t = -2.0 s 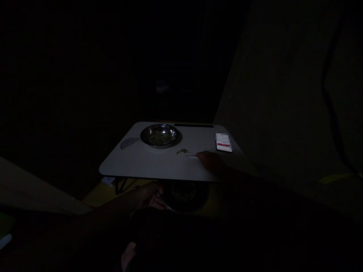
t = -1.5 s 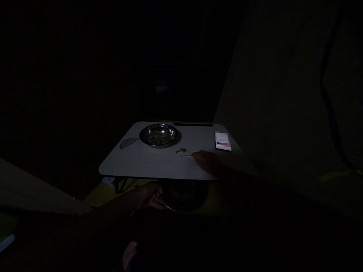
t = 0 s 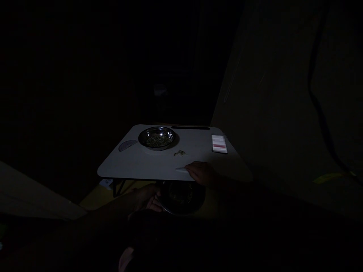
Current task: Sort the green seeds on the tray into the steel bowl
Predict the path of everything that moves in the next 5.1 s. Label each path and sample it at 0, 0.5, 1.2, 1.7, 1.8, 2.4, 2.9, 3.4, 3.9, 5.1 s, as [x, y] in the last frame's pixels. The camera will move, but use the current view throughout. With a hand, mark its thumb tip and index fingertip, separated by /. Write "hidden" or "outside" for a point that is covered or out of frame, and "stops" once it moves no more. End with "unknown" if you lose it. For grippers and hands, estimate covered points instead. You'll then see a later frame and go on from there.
small knife: [183, 168] [187, 157] [190, 155] [190, 156] [190, 157] [187, 164] [183, 178] [185, 175] [187, 157] [191, 153]
right hand: [190, 172]/[185, 170] [191, 160]/[188, 158] [196, 159]/[193, 156] [195, 159]/[192, 157] [195, 160]/[191, 157] [193, 168]/[188, 165] [191, 183]/[185, 181] [193, 179]/[186, 177] [193, 161]/[190, 159] [196, 155]/[193, 153]

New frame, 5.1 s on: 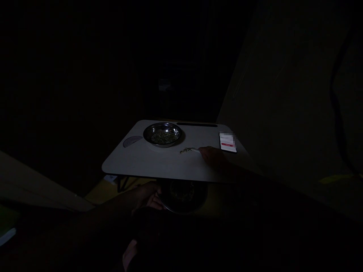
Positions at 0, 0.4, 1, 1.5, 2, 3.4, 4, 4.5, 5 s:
small knife: [196, 150] [196, 150] [196, 153] [195, 155] [197, 151] [188, 170] [186, 177] [189, 164] [189, 157]
right hand: [202, 153]/[199, 150] [203, 154]/[198, 151] [203, 157]/[198, 153] [203, 158]/[198, 155] [203, 156]/[199, 152] [195, 175]/[190, 172] [195, 182]/[189, 179] [196, 169]/[191, 166] [194, 161]/[190, 158]

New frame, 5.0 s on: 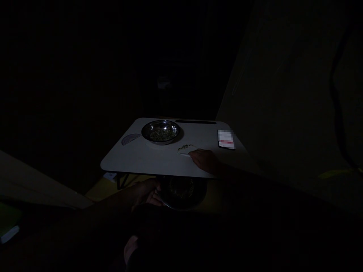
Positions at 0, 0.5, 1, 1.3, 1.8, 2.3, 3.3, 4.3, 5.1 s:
small knife: [188, 154] [194, 148] [195, 147] [194, 146] [191, 146] [192, 149] [198, 152] [194, 148] [195, 149]
right hand: [193, 158]/[189, 156] [199, 152]/[196, 149] [201, 150]/[197, 147] [199, 150]/[195, 146] [197, 150]/[193, 146] [199, 153]/[194, 149] [206, 156]/[202, 153] [201, 153]/[196, 149] [201, 154]/[196, 150]

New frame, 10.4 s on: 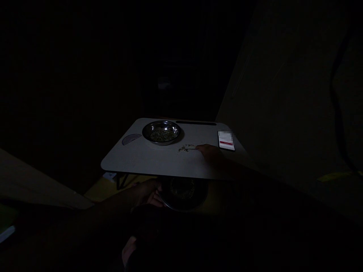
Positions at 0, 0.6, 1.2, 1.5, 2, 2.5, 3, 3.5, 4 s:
small knife: [193, 148] [195, 151] [192, 153] [192, 153] [192, 153] [196, 149] [197, 153] [190, 155] [190, 151]
right hand: [203, 153]/[196, 148] [204, 155]/[197, 152] [201, 156]/[195, 153] [200, 157]/[194, 153] [200, 156]/[194, 153] [203, 154]/[198, 150] [205, 159]/[200, 155] [197, 158]/[190, 154] [198, 155]/[192, 151]

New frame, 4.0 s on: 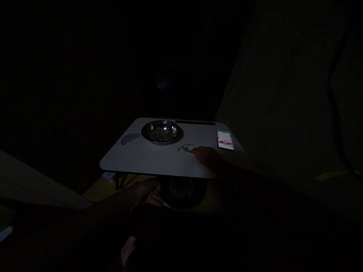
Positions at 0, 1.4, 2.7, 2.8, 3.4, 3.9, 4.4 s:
right hand: [197, 155]/[191, 151] [197, 155]/[192, 151] [203, 153]/[199, 149] [203, 153]/[197, 149] [201, 151]/[196, 146] [201, 152]/[195, 147] [202, 154]/[196, 151]

